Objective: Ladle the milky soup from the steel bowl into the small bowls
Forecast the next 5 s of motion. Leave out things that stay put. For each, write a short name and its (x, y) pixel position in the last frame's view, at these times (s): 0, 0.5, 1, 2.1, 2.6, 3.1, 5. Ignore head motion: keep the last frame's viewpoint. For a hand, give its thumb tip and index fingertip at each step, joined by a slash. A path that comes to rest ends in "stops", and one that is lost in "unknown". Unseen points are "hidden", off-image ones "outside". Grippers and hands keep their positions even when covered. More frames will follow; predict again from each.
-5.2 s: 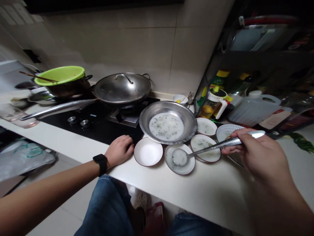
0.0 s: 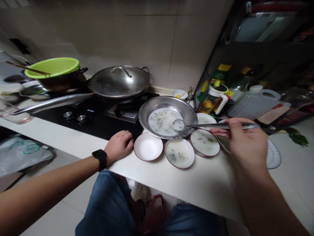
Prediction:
long-handled steel ladle: (212, 126) (226, 130) hidden (217, 125) hidden hidden hidden
right hand: (226, 118)/(228, 121) (247, 130)/(236, 130) unknown

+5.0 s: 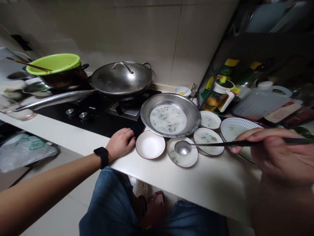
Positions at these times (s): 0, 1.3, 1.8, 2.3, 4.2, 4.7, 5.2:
long-handled steel ladle: hidden (225, 123) (223, 131) (222, 142) (231, 124) (220, 133) (212, 140)

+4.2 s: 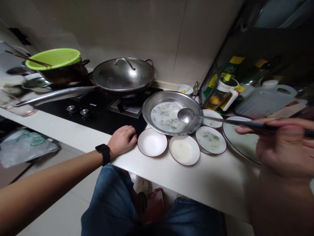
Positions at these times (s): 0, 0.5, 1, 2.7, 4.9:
long-handled steel ladle: (235, 123) (223, 132) (214, 139) hidden hidden

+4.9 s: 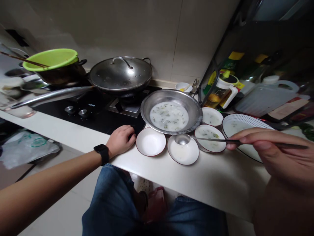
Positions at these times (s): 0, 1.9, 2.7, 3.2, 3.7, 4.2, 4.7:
long-handled steel ladle: hidden (228, 140) (223, 122) (219, 122) (229, 145) (219, 139) (203, 122)

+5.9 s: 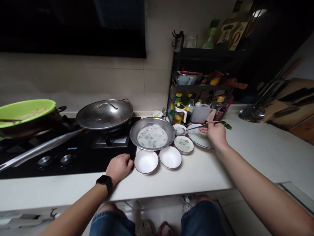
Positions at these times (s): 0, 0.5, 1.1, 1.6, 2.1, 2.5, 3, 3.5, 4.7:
long-handled steel ladle: (196, 127) (186, 126) (190, 125) (195, 127) (190, 123) (173, 135) (190, 128) (196, 127) (189, 124)
right hand: (205, 121)/(207, 122) (196, 117)/(197, 119) (197, 126)/(194, 125) (203, 121)/(203, 123) (201, 117)/(201, 119) (179, 136)/(177, 137) (196, 124)/(195, 125) (206, 120)/(206, 123) (197, 125)/(194, 124)

